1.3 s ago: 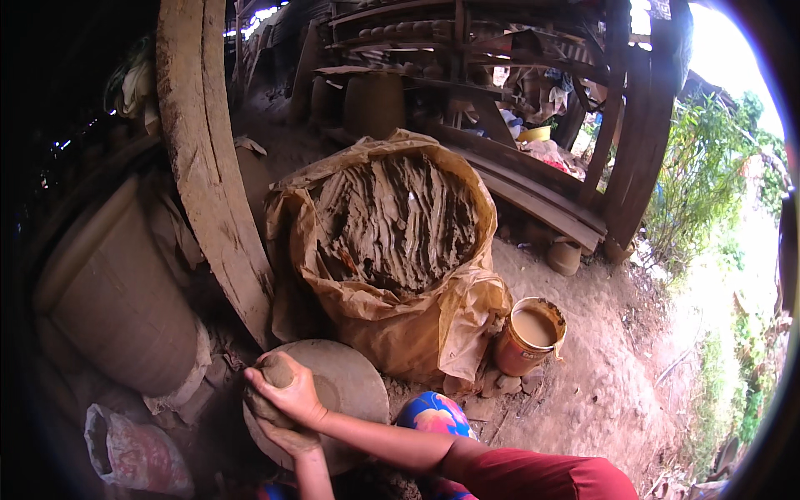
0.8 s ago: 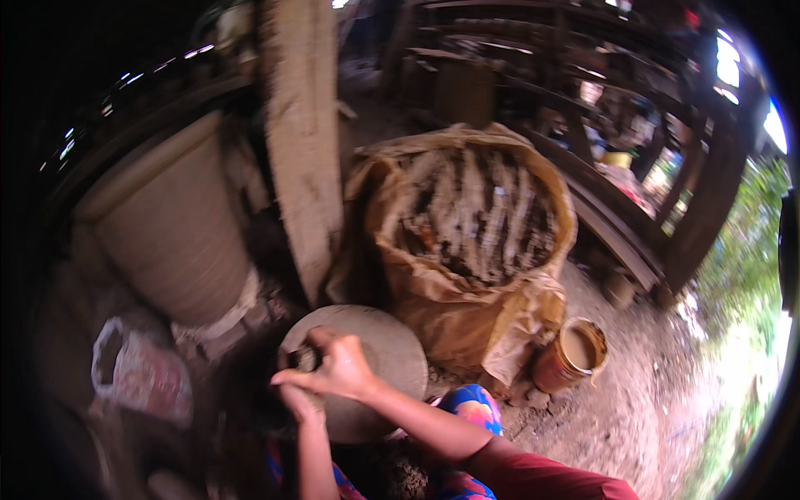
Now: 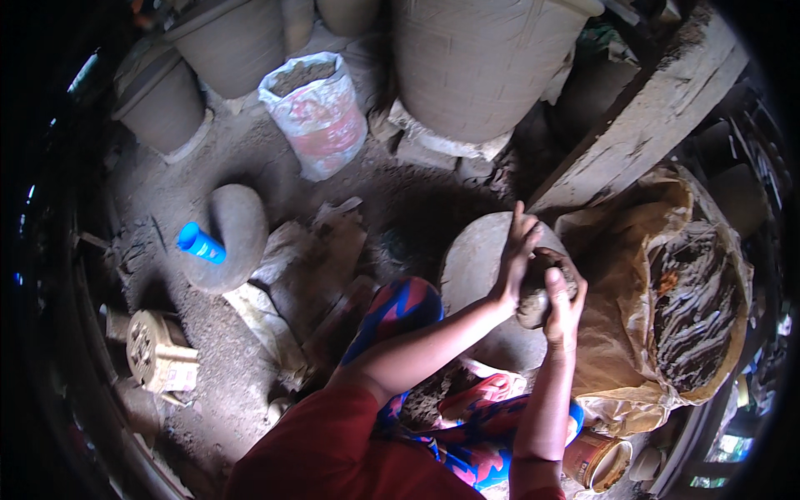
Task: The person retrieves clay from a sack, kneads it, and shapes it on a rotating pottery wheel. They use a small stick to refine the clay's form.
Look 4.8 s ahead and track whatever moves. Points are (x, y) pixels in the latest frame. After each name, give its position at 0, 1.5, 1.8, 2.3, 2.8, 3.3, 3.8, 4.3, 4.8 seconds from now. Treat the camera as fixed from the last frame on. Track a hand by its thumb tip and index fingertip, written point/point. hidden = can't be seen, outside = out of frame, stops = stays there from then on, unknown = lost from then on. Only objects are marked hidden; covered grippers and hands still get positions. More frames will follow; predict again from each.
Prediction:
lump of grey-brown clay: (545, 287) (565, 290) (548, 292) (548, 260) (529, 287) (511, 284) (548, 265) (523, 276) (545, 264)
left hand: (535, 231)/(522, 205) (559, 243)/(572, 226) (537, 229)/(524, 204) (521, 232)/(544, 230) (519, 235)/(527, 243) (496, 208)/(506, 189) (521, 237)/(541, 229) (502, 230)/(508, 233) (504, 216)/(537, 214)
right hand: (546, 274)/(541, 253) (600, 268)/(593, 277) (537, 302)/(550, 243) (551, 252)/(577, 241) (567, 268)/(552, 282) (531, 263)/(521, 245) (602, 263)/(579, 246) (552, 260)/(552, 286) (568, 244)/(559, 224)

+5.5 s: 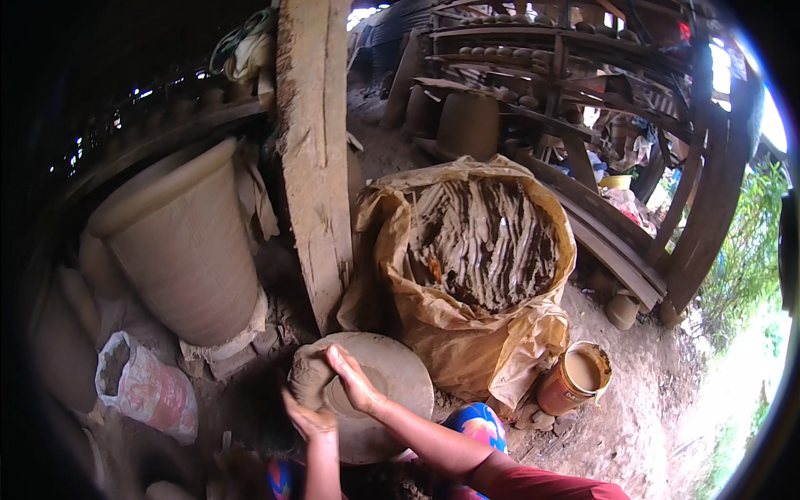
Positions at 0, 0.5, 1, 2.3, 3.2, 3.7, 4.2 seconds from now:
lump of grey-brown clay: (311, 376) (327, 401) (321, 407) (342, 380) (333, 389) (339, 396) (372, 367)
left hand: (281, 381)/(291, 360) (297, 386)/(299, 377) (272, 385)/(271, 359) (281, 383)/(305, 348) (291, 375)/(295, 367) (277, 379)/(294, 348) (317, 410)/(298, 400)
right hand: (332, 348)/(318, 344) (319, 377)/(338, 387) (299, 395)/(302, 384) (333, 359)/(328, 344) (332, 376)/(334, 350) (323, 376)/(317, 353) (385, 338)/(367, 343)

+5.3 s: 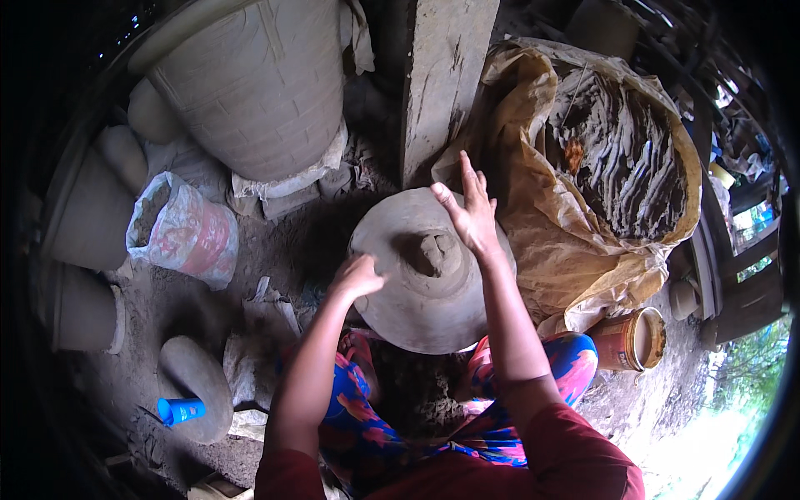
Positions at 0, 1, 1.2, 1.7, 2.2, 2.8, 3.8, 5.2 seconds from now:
left hand: (386, 281)/(371, 261) (394, 315)/(385, 306) (376, 273)/(364, 252) (381, 282)/(365, 261) (385, 288)/(370, 263) (380, 272)/(365, 261) (384, 266)/(370, 259) (370, 261)/(358, 260)
right hand: (424, 204)/(459, 166) (413, 259)/(438, 228) (410, 257)/(430, 231) (410, 262)/(431, 237) (416, 252)/(440, 231) (454, 200)/(449, 237) (452, 208)/(450, 239) (478, 207)/(468, 238)

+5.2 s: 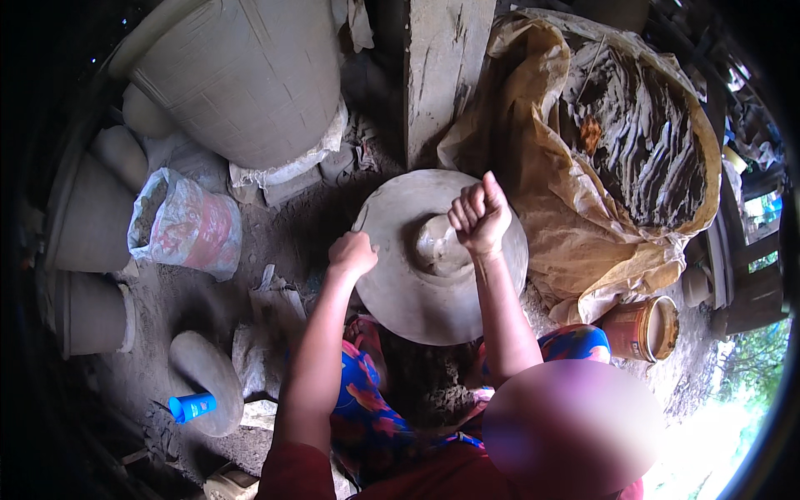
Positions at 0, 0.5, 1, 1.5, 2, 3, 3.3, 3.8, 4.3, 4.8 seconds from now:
right hand: (488, 189)/(477, 223) (459, 200)/(458, 234) (448, 205)/(450, 239) (472, 205)/(465, 238) (462, 208)/(457, 241) (469, 214)/(463, 249) (457, 213)/(455, 248) (471, 213)/(463, 245) (446, 218)/(449, 251) (460, 218)/(455, 252)

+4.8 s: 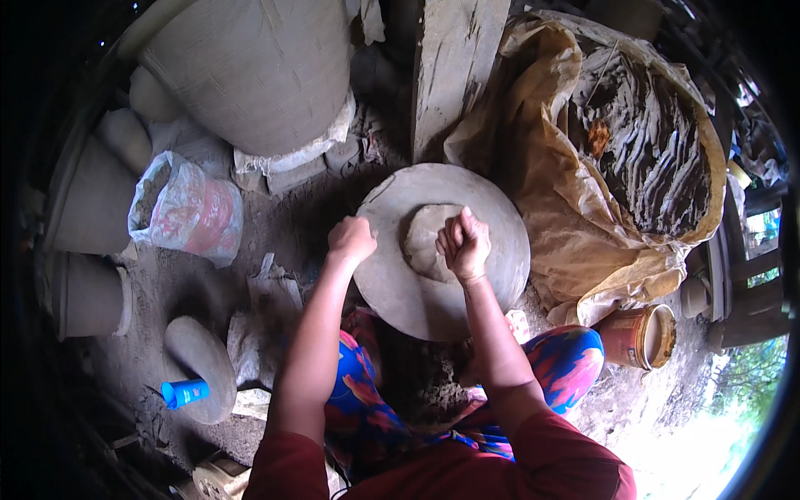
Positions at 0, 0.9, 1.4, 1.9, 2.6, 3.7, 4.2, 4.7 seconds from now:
left hand: (376, 236)/(364, 234) (373, 241)/(361, 240) (371, 237)/(360, 235) (371, 231)/(360, 228) (379, 242)/(370, 229) (385, 243)/(374, 230) (386, 257)/(370, 256) (381, 240)/(365, 238)
right hand: (464, 214)/(457, 248) (457, 215)/(453, 248) (456, 216)/(455, 246) (457, 216)/(453, 245) (427, 190)/(450, 156) (437, 199)/(464, 167) (431, 206)/(458, 176) (416, 222)/(442, 187)

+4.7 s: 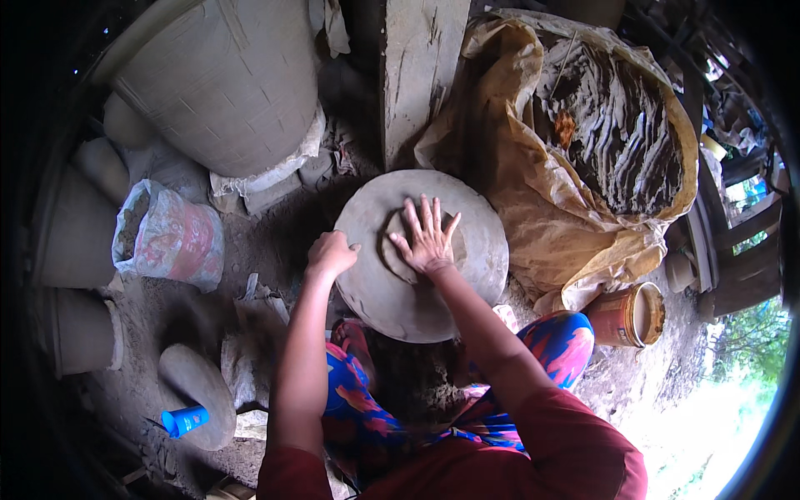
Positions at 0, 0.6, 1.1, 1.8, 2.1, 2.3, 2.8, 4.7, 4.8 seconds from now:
thin wooden stick: (564, 62) (564, 62) (570, 52) (578, 38) (544, 135) (511, 210) (487, 213) (478, 215) (478, 217)
left hand: (361, 250)/(345, 250) (364, 265)/(347, 262) (362, 257)/(345, 262) (353, 238)/(339, 231) (349, 220)/(322, 214) (342, 251)/(329, 258) (443, 346)/(440, 345) (382, 338)/(397, 329) (381, 339)/(396, 330)
right hand: (393, 229)/(416, 192) (403, 213)/(430, 178) (383, 233)/(400, 201) (552, 66)/(562, 62) (522, 147)/(525, 145) (472, 230)/(479, 228) (465, 230)/(472, 229) (460, 233)/(467, 229) (460, 234)/(467, 230)

